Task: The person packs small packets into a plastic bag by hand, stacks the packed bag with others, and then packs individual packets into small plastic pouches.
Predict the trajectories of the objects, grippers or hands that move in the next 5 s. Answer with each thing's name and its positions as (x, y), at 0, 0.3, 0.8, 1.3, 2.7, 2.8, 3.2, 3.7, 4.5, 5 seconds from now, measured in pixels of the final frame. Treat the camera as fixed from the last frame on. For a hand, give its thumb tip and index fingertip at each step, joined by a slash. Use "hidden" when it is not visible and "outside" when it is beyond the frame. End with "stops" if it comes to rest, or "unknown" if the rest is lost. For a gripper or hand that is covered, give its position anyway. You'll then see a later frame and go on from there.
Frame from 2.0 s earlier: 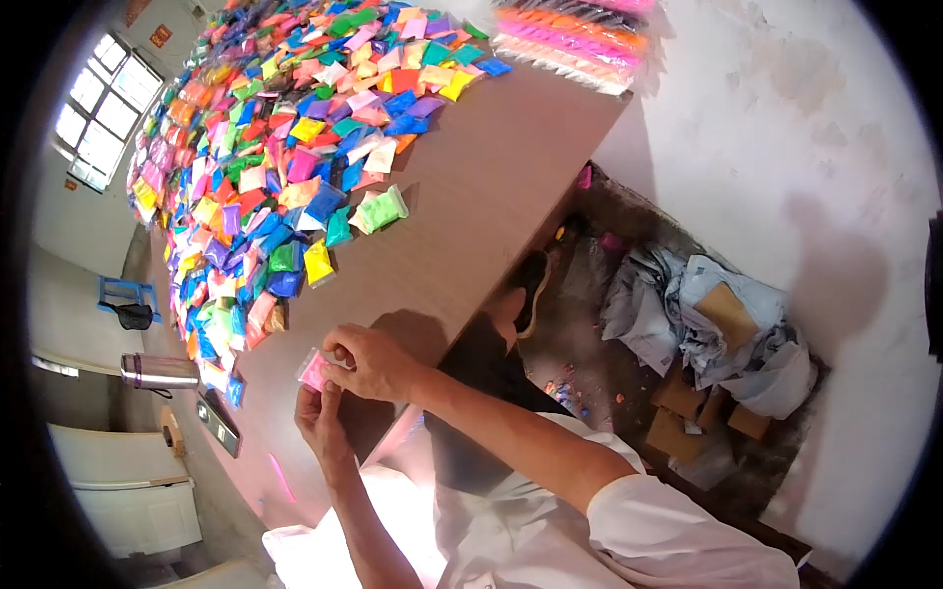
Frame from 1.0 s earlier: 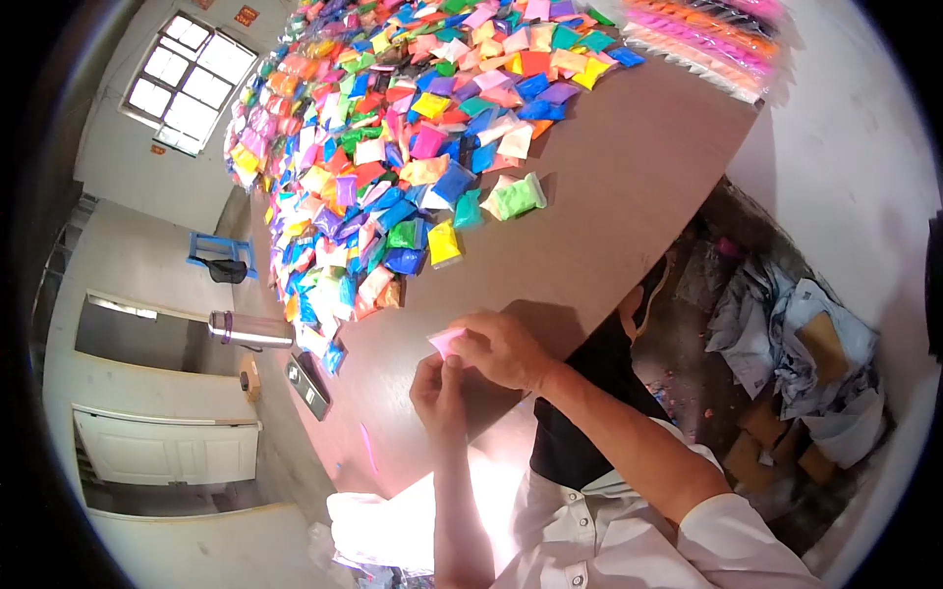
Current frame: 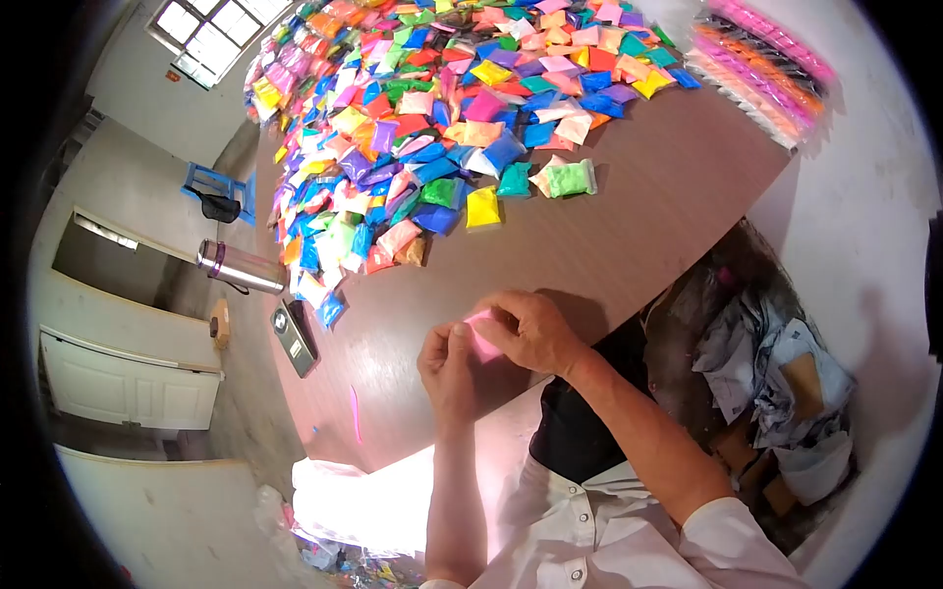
pink clay packet in a clear pouch: (485, 334) (487, 319) (486, 311) (486, 313) (484, 332) (482, 333) (484, 337) (489, 341) (477, 324) (484, 316)
left hand: (461, 326)/(469, 327) (475, 326)/(483, 321) (486, 330)/(486, 316) (486, 333)/(485, 318) (478, 331)/(482, 319) (476, 330)/(481, 320) stops

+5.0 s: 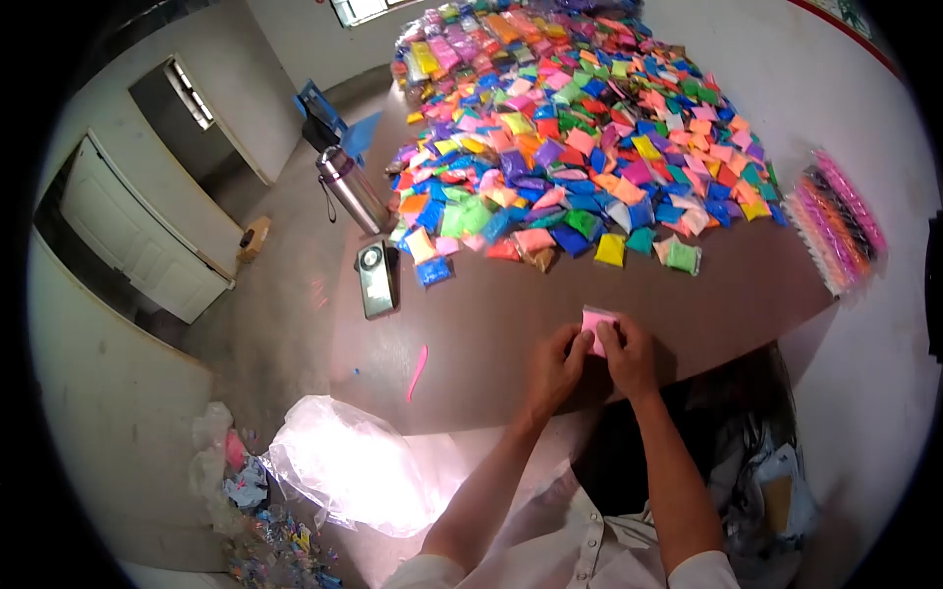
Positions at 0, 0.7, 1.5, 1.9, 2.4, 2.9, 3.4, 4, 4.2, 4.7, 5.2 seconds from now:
pink clay packet in a clear pouch: (598, 330) (598, 334) (596, 358) (602, 343) (606, 327) (600, 335) (601, 344) (590, 353) (585, 356) stops
left hand: (588, 334)/(588, 336) (587, 326)/(585, 337) (581, 338)/(588, 338) (587, 341)/(587, 340) (598, 340)/(596, 342) (603, 348)/(605, 341) (593, 353)/(594, 349) (584, 348)/(585, 343) (580, 349)/(584, 347) (575, 344)/(577, 345) (569, 340)/(572, 344)
right hand: (602, 325)/(602, 321) (601, 328)/(600, 324) (603, 336)/(598, 341) (612, 330)/(611, 337) (624, 318)/(621, 318) (616, 324)/(615, 325) (613, 327)/(612, 337) (602, 330)/(599, 337) (595, 337)/(592, 339) (593, 339)/(590, 338) (586, 344)/(587, 343)

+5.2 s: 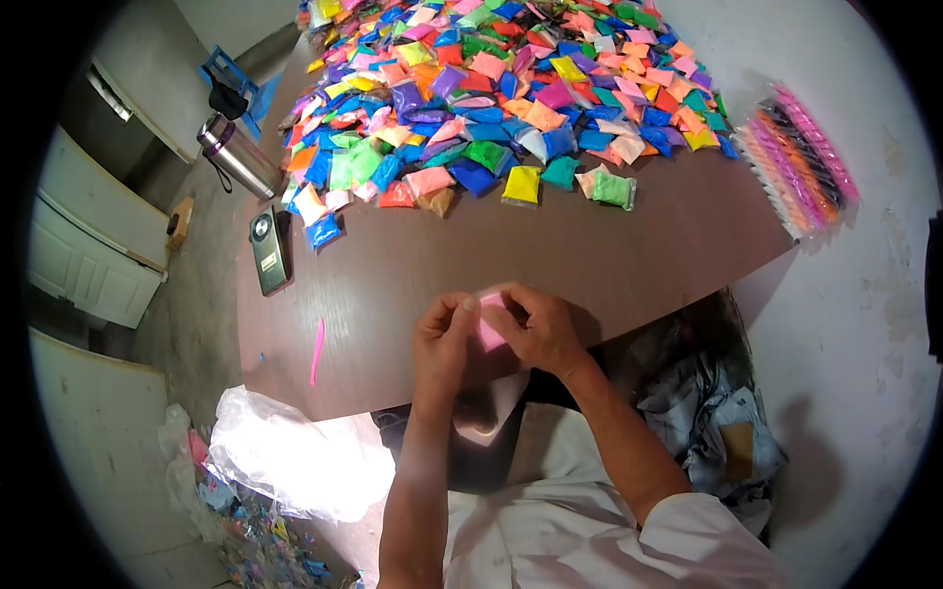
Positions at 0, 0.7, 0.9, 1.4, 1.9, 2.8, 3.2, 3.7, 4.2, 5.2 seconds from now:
pink clay packet in a clear pouch: (491, 322) (489, 321) (488, 325) (480, 328) (480, 314) (485, 299) (478, 311) (493, 326) stops
pink plastic modeling knife: (317, 350) (317, 350) (317, 350) (317, 350) (317, 350) (317, 350) (317, 350) (341, 351) (415, 376) (457, 368)
left hand: (471, 300)/(477, 303) (472, 300)/(477, 302) (477, 301)/(484, 307) (466, 300)/(475, 309) (451, 296)/(467, 307) (472, 304)/(481, 317) (415, 328)/(415, 327) (356, 377)/(339, 362) (420, 403)/(402, 382) (448, 376)/(444, 373)
right hand: (489, 304)/(494, 301) (483, 326)/(484, 306) (481, 331)/(485, 283) (482, 337)/(494, 325) (485, 322)/(490, 316) (494, 310)/(493, 303) (483, 321)/(487, 292) (498, 343)/(507, 311) (515, 349)/(514, 328) (516, 353)/(509, 329)

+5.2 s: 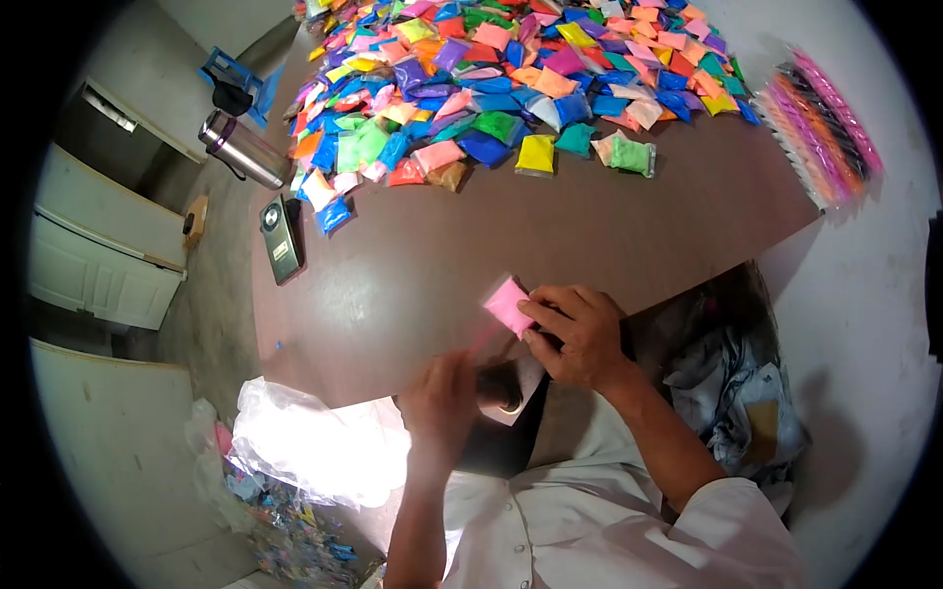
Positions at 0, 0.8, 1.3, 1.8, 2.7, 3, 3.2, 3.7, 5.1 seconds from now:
pink clay packet in a clear pouch: (510, 306) (509, 298) (511, 303) (512, 303) (511, 304) (500, 306) (497, 303) (495, 301) (488, 304)
pink plastic modeling knife: (474, 349) (490, 310) (511, 299) (514, 306) (466, 308) (506, 335) (459, 330) (469, 321) (393, 318)
left hand: (464, 358)/(460, 355) (485, 304)/(477, 306) (500, 295)/(492, 300) (507, 304)/(496, 303) (461, 311)/(452, 320) (500, 343)/(495, 343) (453, 330)/(450, 334) (461, 323)/(457, 325) (393, 326)/(389, 328)
right hand: (535, 331)/(527, 306) (537, 322)/(529, 308) (541, 322)/(533, 312) (540, 322)/(531, 313) (543, 311)/(529, 293) (534, 309)/(518, 293) (526, 313)/(515, 295) (521, 314)/(513, 294) (488, 359)/(488, 295)

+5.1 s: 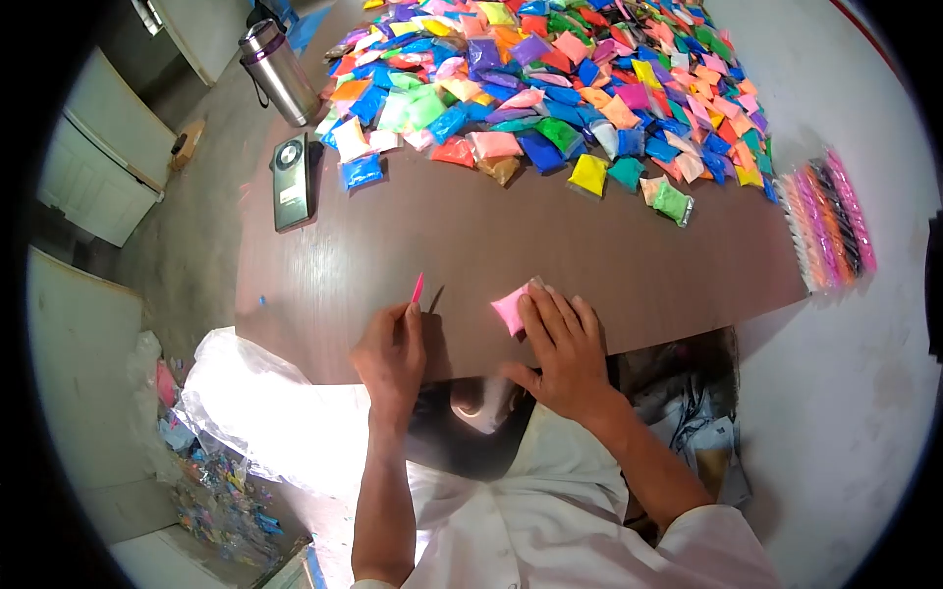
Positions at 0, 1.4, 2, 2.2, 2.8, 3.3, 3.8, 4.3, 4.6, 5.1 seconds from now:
pink clay packet in a clear pouch: (516, 308) (371, 261) stops
pink plastic modeling knife: (414, 300) (385, 299) (393, 298) (395, 300) (393, 304) (398, 303) (402, 310) (425, 307) (417, 332) (430, 321)
pink clay packet: (385, 141) (385, 141) (385, 141) (385, 141) (385, 141) (379, 137) (455, 127) (519, 276) (513, 305) (548, 364)
left hand: (414, 309)/(407, 311) (385, 311)/(384, 312) (389, 311)/(388, 310) (390, 311)/(388, 311) (390, 314)/(387, 318) (396, 313)/(392, 316) (397, 313)/(392, 315) (419, 317)/(413, 315) (482, 318)/(473, 301) (419, 333)/(417, 327)
right hand: (507, 364)/(526, 300) (375, 280)/(363, 257) (375, 279)/(365, 244) (379, 269)/(368, 241) (386, 234)/(383, 219) (386, 139)/(386, 133) (470, 124)/(476, 126) (542, 274)/(537, 276) (543, 304)/(539, 291) (576, 370)/(575, 358)

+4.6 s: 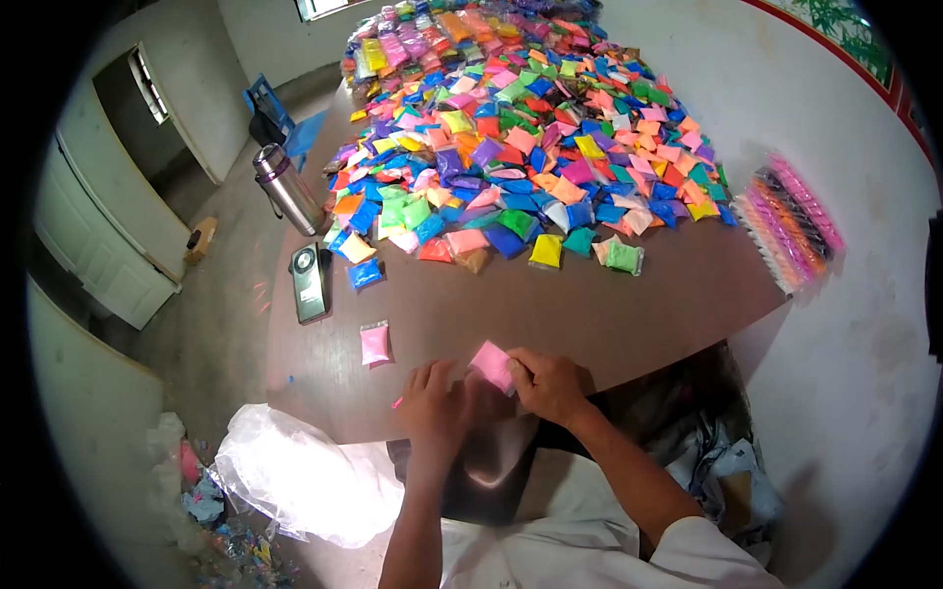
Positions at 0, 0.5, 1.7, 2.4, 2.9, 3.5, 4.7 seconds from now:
pink plastic modeling knife: (414, 390) (428, 385) hidden hidden (502, 415) (506, 413) (505, 393)
pink clay packet: (494, 367) (528, 410) (545, 421) (542, 422) (586, 404) (598, 378) (542, 389)
left hand: (464, 376)/(454, 364) (419, 395)/(418, 391) (529, 437)/(528, 438) (537, 442)/(537, 444) (498, 423)/(495, 422) (499, 422)/(495, 420) (499, 404)/(498, 405)
right hand: (515, 361)/(512, 353) (549, 410)/(548, 401) (560, 430)/(562, 424) (557, 429)/(557, 420) (604, 411)/(602, 402) (607, 396)/(611, 388) (554, 403)/(559, 393)

